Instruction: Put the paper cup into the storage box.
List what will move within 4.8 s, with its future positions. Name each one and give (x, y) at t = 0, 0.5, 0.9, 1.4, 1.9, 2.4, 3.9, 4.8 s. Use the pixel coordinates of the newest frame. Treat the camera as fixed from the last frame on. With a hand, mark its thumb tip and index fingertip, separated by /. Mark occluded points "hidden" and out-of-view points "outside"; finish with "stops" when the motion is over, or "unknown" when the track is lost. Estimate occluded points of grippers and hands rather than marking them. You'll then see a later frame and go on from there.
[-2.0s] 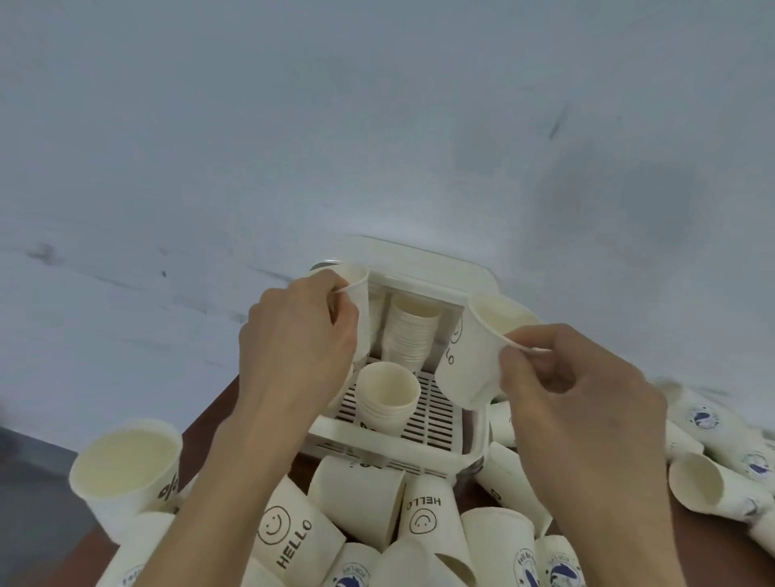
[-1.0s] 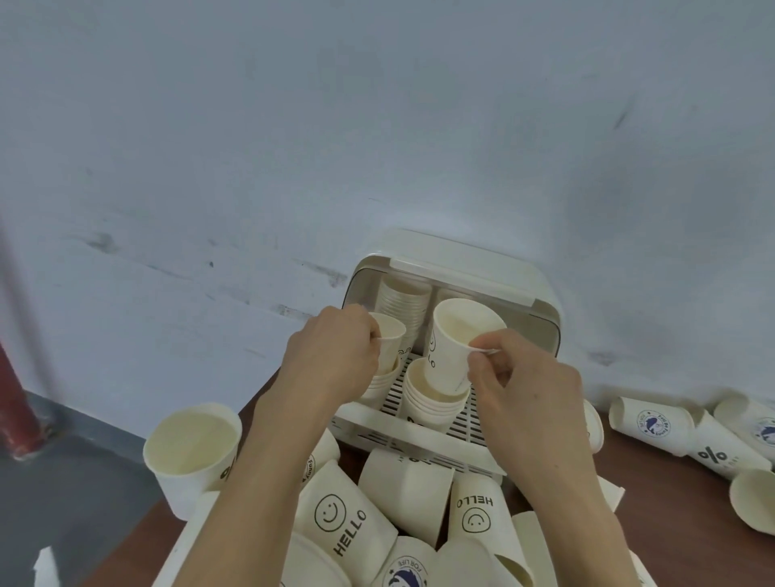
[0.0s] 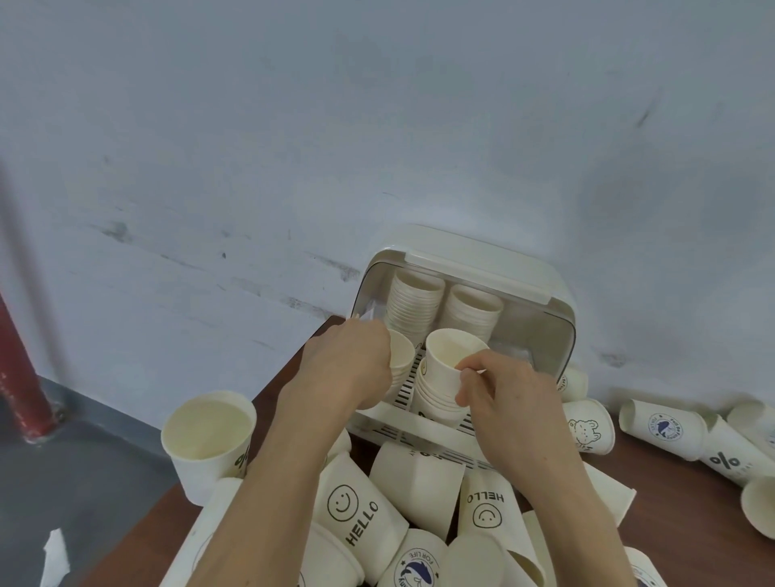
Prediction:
paper cup with HELLO smiley: (453, 363) (447, 376) (447, 381) (451, 386) stops
left hand: (370, 356)/(373, 366) (368, 358)/(371, 368) (374, 360)/(383, 357) (396, 333)/(386, 355) (444, 347)/(447, 363) (486, 523)/(487, 516) outside outside
right hand: (469, 369)/(453, 375) (461, 384)/(447, 394) (457, 386)/(444, 389) (452, 386)/(442, 370) (534, 393)/(512, 387) outside/(649, 563) outside outside

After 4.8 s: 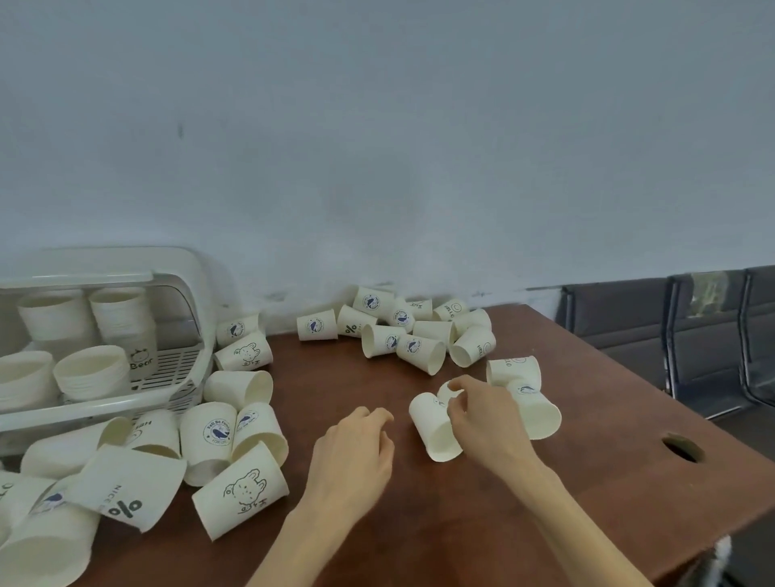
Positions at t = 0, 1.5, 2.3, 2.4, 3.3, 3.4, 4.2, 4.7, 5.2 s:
paper cup with blue whale logo: (383, 340) (387, 340) (364, 333) (349, 329) (123, 346) (99, 347) outside (2, 349) (17, 365)
paper cup with blue whale logo: (421, 353) (415, 350) (404, 350) (397, 349) (213, 356) (188, 358) (80, 320) (67, 320) (73, 321)
left hand: (386, 421)/(397, 403) (383, 353)/(370, 341) (352, 332)/(350, 332) (340, 331)/(338, 331) (118, 348)/(136, 354) (88, 351)/(107, 355) outside outside outside
right hand: (456, 396)/(446, 382) (433, 346)/(434, 351) (427, 343)/(423, 344) (422, 343)/(416, 344) (230, 340)/(228, 341) (206, 339)/(202, 338) (103, 301)/(97, 302) (86, 304)/(79, 307) (91, 303)/(85, 305)

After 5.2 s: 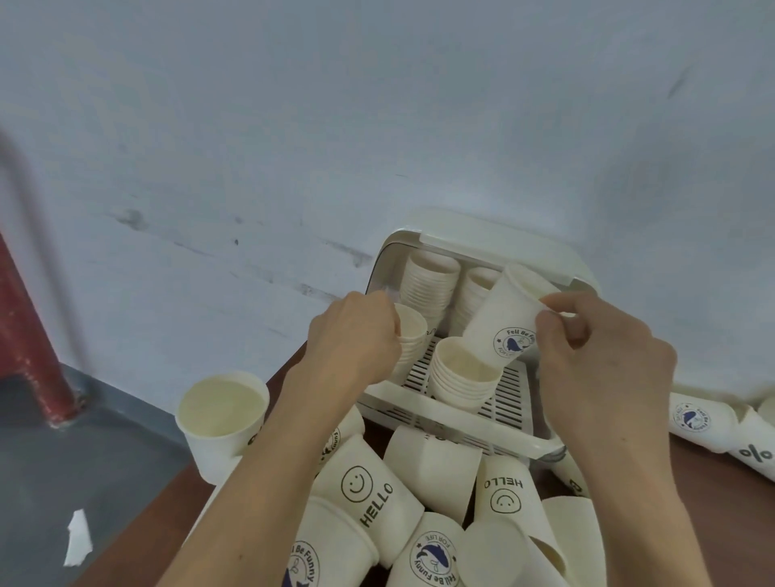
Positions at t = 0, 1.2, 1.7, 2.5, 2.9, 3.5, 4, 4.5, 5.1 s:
paper cup with blue whale logo: (509, 318) (461, 357) (465, 367) stops
paper cup with blue whale logo: (430, 554) (430, 554) (430, 554) (430, 554) (430, 554) (430, 554) (419, 577) (415, 542) (410, 534)
left hand: (378, 329)/(387, 325) (403, 323)/(398, 338) (439, 313)/(441, 330) outside/(512, 580) outside outside outside outside outside
right hand: (549, 307)/(531, 304) (476, 364)/(460, 363) (498, 352)/(485, 339) outside outside outside outside outside outside

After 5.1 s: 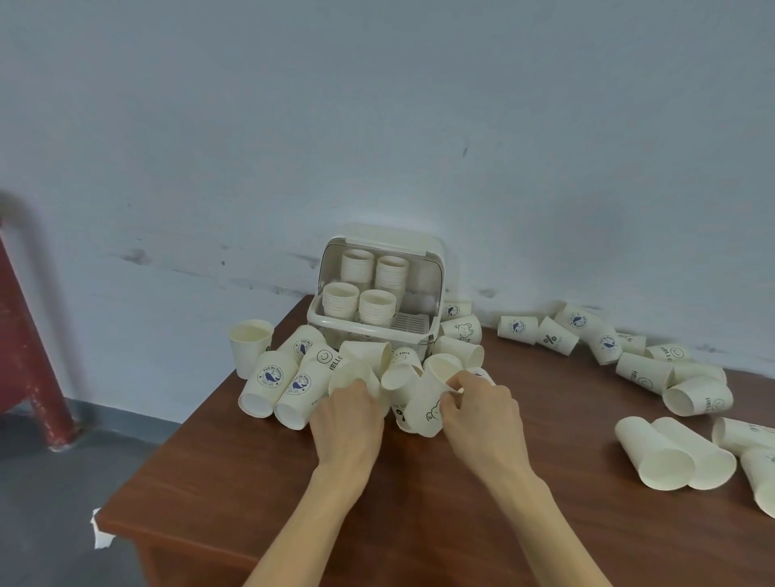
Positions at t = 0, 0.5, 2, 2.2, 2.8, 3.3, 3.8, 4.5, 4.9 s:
paper cup with blue whale logo: (354, 379) (342, 353) (341, 318) (336, 304) (331, 255) (337, 255) (340, 262) (343, 276) (348, 286)
paper cup with bear drawing: (432, 397) (419, 385) (398, 330) (395, 312) (387, 268) (385, 281) (379, 296) stops
left hand: (364, 389)/(364, 400) (345, 362)/(345, 376) (340, 323)/(341, 338) (337, 317)/(335, 326) (329, 265)/(325, 271) (325, 242)/(331, 247) (328, 249)/(337, 250) (330, 260)/(339, 260) (336, 277)/(344, 280)
right hand: (456, 385)/(446, 381) (438, 381)/(428, 382) (414, 331)/(407, 325) (410, 312)/(404, 306) (400, 263)/(395, 260) (395, 277)/(388, 275) (384, 292)/(376, 293) stops

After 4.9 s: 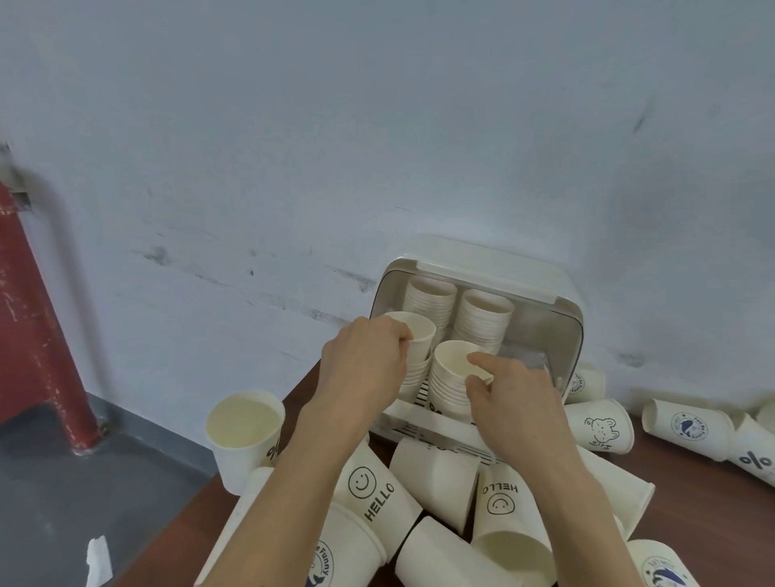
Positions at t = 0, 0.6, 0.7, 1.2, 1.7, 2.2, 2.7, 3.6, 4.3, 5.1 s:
paper cup with blue whale logo: (413, 336) (415, 351) (414, 351) (407, 356) stops
left hand: (398, 332)/(411, 334) (391, 353)/(400, 373) (396, 354)/(401, 372) (433, 364)/(446, 358) (563, 476)/(565, 432) outside unknown
right hand: (474, 373)/(465, 356) (475, 368)/(464, 348) (474, 367)/(464, 343) (511, 400)/(492, 388) (674, 543)/(630, 492) outside outside unknown

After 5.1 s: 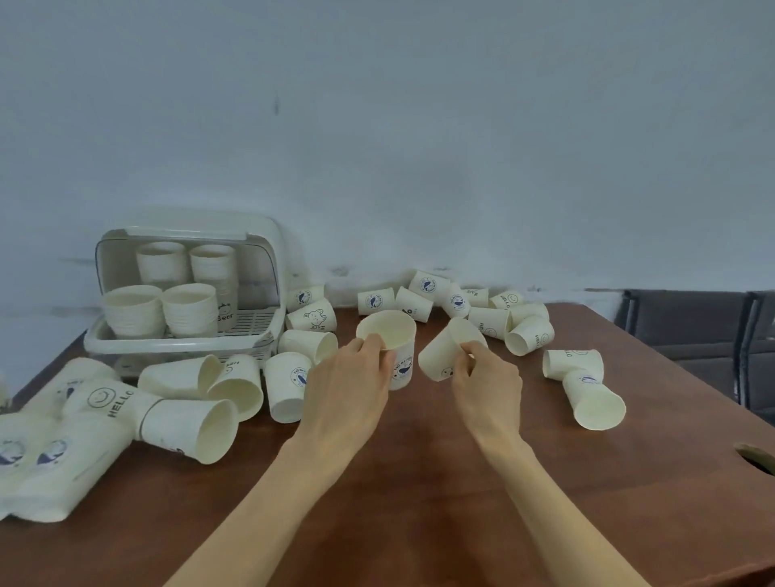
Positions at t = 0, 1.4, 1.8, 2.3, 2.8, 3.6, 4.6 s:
paper cup with blue whale logo: (389, 346) (121, 237) (103, 247) (131, 275) (135, 296) (130, 294) hidden
white paper cup with round logo: (449, 350) (238, 246) (203, 230) (207, 247) (190, 255) (180, 294) (182, 294)
left hand: (392, 343)/(379, 350) (93, 233)/(105, 249) (77, 248)/(89, 263) (102, 275)/(111, 279) (111, 299)/(123, 305) (122, 293)/(128, 303) (139, 274)/(143, 279)
right hand: (469, 354)/(459, 345) (246, 239)/(234, 233) (210, 222)/(199, 219) (214, 241)/(206, 240) (199, 249)/(188, 245) (189, 290)/(181, 290) (196, 278)/(193, 273)

